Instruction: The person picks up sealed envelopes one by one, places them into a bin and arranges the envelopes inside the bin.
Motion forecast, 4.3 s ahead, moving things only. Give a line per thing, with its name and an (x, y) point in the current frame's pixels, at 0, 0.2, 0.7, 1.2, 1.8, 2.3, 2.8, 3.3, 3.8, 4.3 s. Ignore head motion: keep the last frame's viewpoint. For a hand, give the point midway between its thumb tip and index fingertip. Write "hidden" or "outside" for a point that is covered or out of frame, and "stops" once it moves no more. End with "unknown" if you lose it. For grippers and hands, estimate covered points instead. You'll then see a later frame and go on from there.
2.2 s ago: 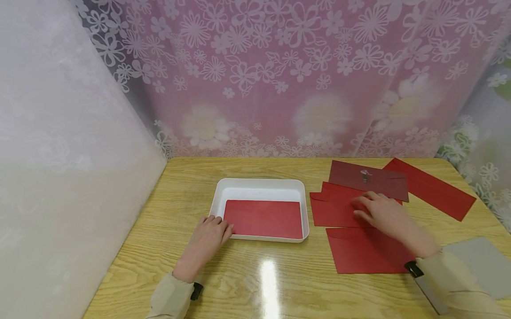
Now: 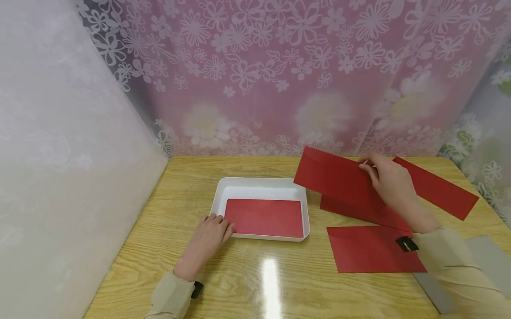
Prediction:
red envelope: (345, 183) (327, 179) (287, 190) (266, 201) (263, 217) stops
right hand: (364, 166) (348, 165) (307, 173) (285, 186) (284, 201) (304, 200) (345, 193) (369, 216) (375, 236) (371, 244)

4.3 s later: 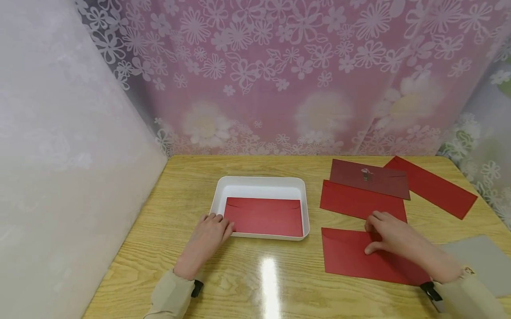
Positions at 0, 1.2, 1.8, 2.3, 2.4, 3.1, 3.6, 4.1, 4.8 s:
red envelope: (373, 255) (371, 238) (370, 217) (339, 197) (329, 195) (272, 191) (266, 210) (263, 215) (264, 216)
right hand: (370, 243) (367, 213) (366, 190) (339, 176) (331, 175) (287, 174) (275, 191) (276, 201) (307, 196)

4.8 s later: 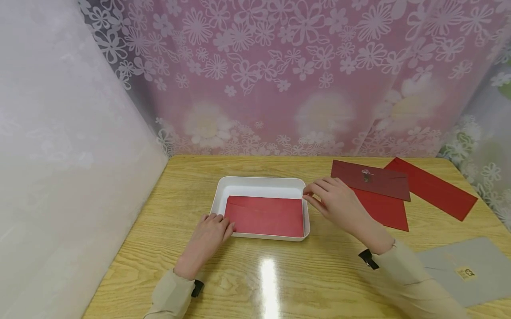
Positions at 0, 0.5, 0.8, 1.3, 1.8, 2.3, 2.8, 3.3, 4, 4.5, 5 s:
gray envelope with gold emblem: (465, 272) (465, 272) (465, 272) (465, 272) (465, 272) (465, 273) (449, 268) (444, 268) (436, 264) (412, 259) (390, 255)
right hand: (308, 196) (350, 196) (375, 204) (407, 221) (431, 252) (433, 263) (415, 257) (395, 254) (398, 264) (373, 256) (354, 252)

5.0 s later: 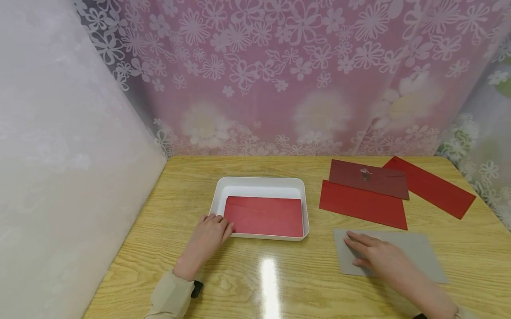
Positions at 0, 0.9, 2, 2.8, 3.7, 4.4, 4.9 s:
gray envelope with gold emblem: (387, 255) (385, 255) (385, 250) (380, 236) (327, 191) (271, 188) (266, 210)
right hand: (352, 252) (382, 245) (381, 230) (376, 214) (327, 174) (283, 171) (273, 191)

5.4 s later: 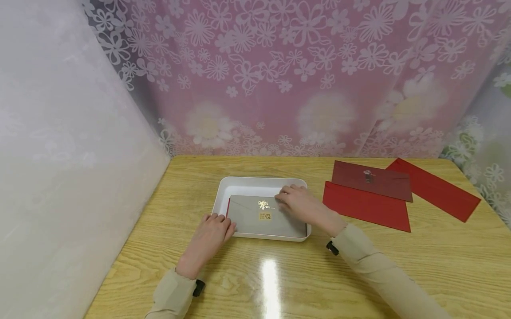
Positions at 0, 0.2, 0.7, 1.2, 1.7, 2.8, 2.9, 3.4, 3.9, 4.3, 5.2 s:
red envelope: (366, 206) (366, 206) (366, 206) (366, 205) (363, 209) (357, 226) (356, 228) (357, 234) (358, 235) (358, 240) (364, 232)
right hand: (283, 202) (291, 197) (338, 198) (358, 211) (360, 218) (355, 236) (355, 237) (353, 240) (364, 228) (366, 233) (370, 212)

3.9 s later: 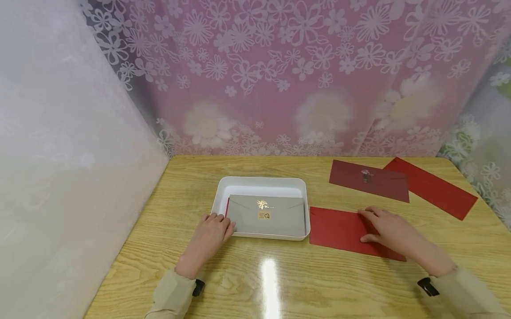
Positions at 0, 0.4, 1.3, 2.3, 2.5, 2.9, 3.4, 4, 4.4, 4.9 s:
red envelope: (356, 233) (357, 238) (363, 230) (313, 190) (296, 187) (271, 190) (267, 211) stops
right hand: (363, 227) (364, 231) (369, 210) (329, 170) (315, 168) (290, 174) (279, 193) (292, 187) (328, 169) (359, 175)

